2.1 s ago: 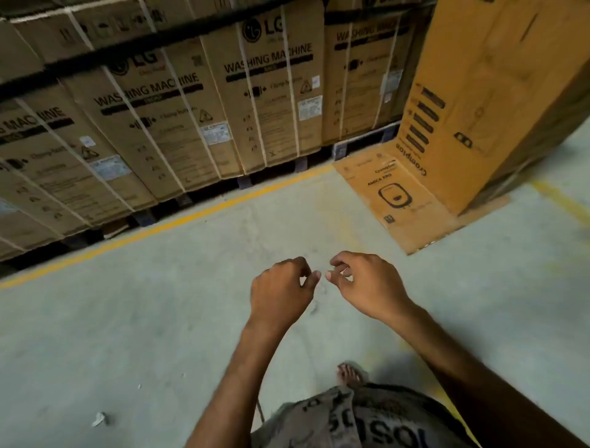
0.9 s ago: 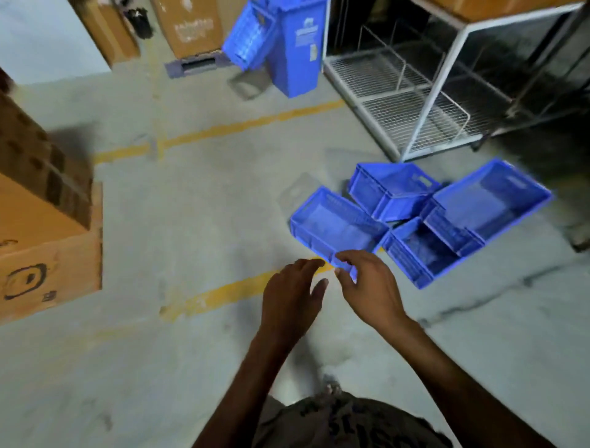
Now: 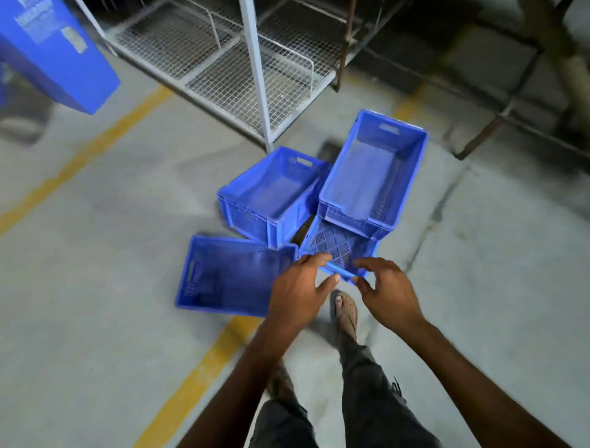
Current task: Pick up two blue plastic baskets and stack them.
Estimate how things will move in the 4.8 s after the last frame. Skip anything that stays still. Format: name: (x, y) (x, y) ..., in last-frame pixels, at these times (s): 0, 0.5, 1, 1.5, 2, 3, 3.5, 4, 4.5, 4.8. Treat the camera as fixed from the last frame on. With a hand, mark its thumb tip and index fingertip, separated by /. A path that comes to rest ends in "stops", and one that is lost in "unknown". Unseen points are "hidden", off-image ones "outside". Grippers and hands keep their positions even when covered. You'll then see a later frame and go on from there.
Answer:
blue plastic basket: (373, 174) (376, 163) (376, 167) (394, 200) (260, 292) hidden hidden hidden outside outside
left hand: (340, 268)/(332, 250) (356, 216)/(353, 204) (352, 210)/(348, 185) (376, 156)/(374, 142) (235, 299)/(220, 239) unknown
right hand: (361, 275)/(358, 261) (372, 229)/(374, 212) (390, 211)/(385, 201) (433, 168)/(431, 160) (256, 303)/(285, 280) unknown

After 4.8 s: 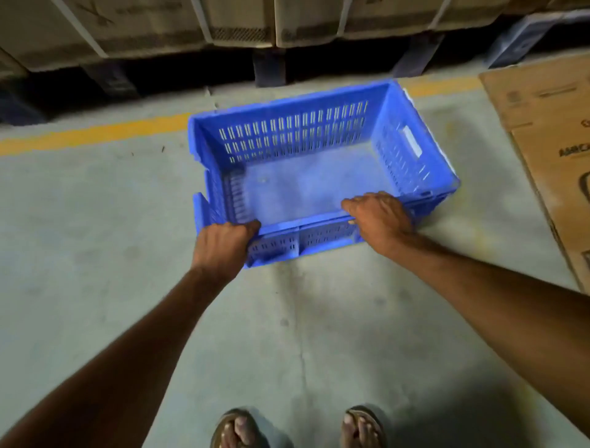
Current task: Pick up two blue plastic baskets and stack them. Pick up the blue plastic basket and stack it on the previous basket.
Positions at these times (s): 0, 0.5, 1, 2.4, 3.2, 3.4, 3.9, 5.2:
blue plastic basket: (318, 173) (318, 151) (312, 153) (310, 159) stops
left hand: (247, 248)/(250, 238) (240, 227)/(247, 223) (236, 231)/(244, 227) (110, 309)/(113, 281) unknown
right hand: (358, 218)/(351, 214) (347, 215)/(342, 212) (355, 216)/(342, 211) (198, 272)/(207, 246) unknown

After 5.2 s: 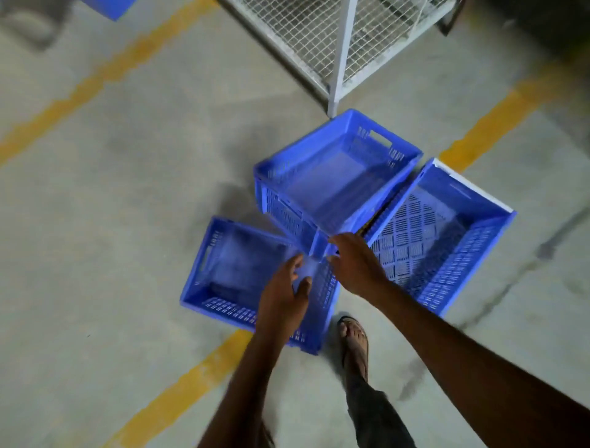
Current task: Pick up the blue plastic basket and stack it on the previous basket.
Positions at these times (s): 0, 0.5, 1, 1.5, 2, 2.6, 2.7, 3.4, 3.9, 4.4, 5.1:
blue plastic basket: (335, 180) (328, 196) (231, 352) outside outside outside outside outside outside outside outside
left hand: (310, 275)/(301, 256) (308, 254)/(291, 221) (112, 440)/(80, 428) unknown
right hand: (331, 258)/(332, 241) (331, 239)/(329, 230) (225, 444)/(190, 405) unknown

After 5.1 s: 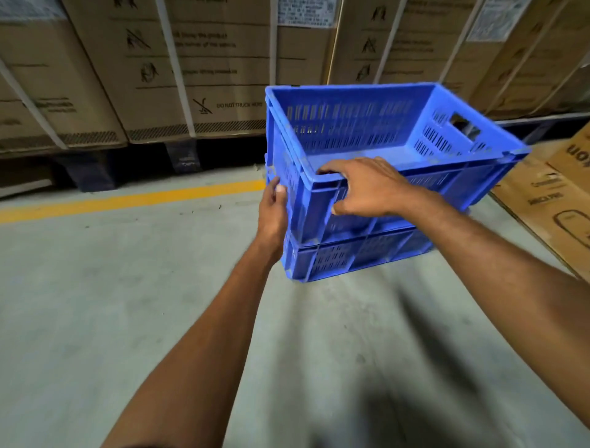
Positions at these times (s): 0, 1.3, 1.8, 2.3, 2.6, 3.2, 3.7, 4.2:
blue plastic basket: (383, 164) (386, 159) (367, 169) stops
left hand: (288, 189)/(288, 184) (298, 233)/(291, 232) (289, 204)/(292, 180) unknown
right hand: (337, 209)/(323, 174) (302, 198)/(322, 189) (387, 217)/(390, 151) unknown

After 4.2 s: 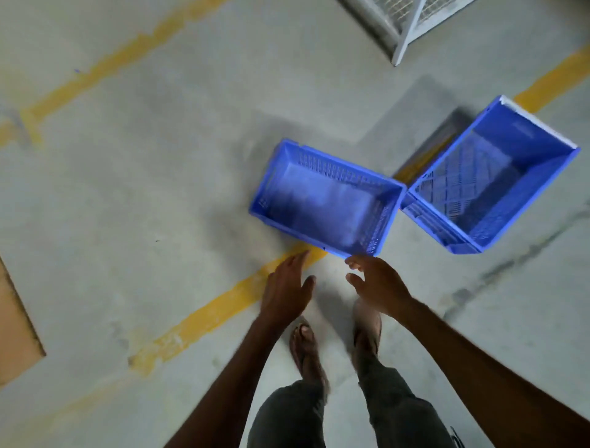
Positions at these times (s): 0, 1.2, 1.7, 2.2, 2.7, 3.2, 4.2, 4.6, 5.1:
blue plastic basket: (327, 200) (354, 291) (259, 292) outside outside outside outside outside outside
left hand: (314, 279)/(306, 252) (301, 262)/(283, 258) outside unknown
right hand: (349, 278)/(347, 266) (342, 226)/(343, 219) (265, 394)/(241, 368) outside unknown

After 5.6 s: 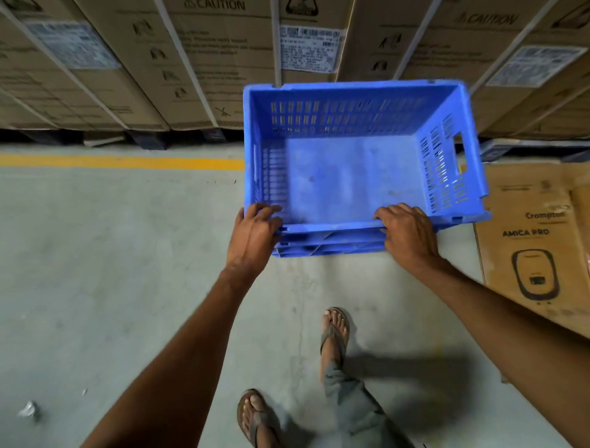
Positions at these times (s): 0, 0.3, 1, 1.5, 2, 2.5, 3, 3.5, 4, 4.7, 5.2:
blue plastic basket: (360, 157) (359, 170) (362, 166) (377, 166) (376, 159) (371, 162) (351, 170) stops
left hand: (276, 235)/(276, 229) (276, 239)/(278, 228) (257, 248)/(256, 237) (258, 250)/(259, 242) (262, 250)/(260, 242) (260, 251)/(256, 239) (265, 258)/(263, 249) (269, 256)/(265, 245) (269, 257)/(265, 250) (269, 257)/(262, 252) (297, 252)/(297, 255)
right hand: (395, 235)/(381, 223) (366, 249)/(362, 228) (310, 232)/(325, 215) (327, 248)/(331, 242) (333, 247)/(335, 241) (318, 251)/(327, 243) (313, 252)/(323, 251) (311, 252)/(322, 252) (313, 250)/(317, 254) (316, 256)/(316, 257) (340, 246)/(337, 255)

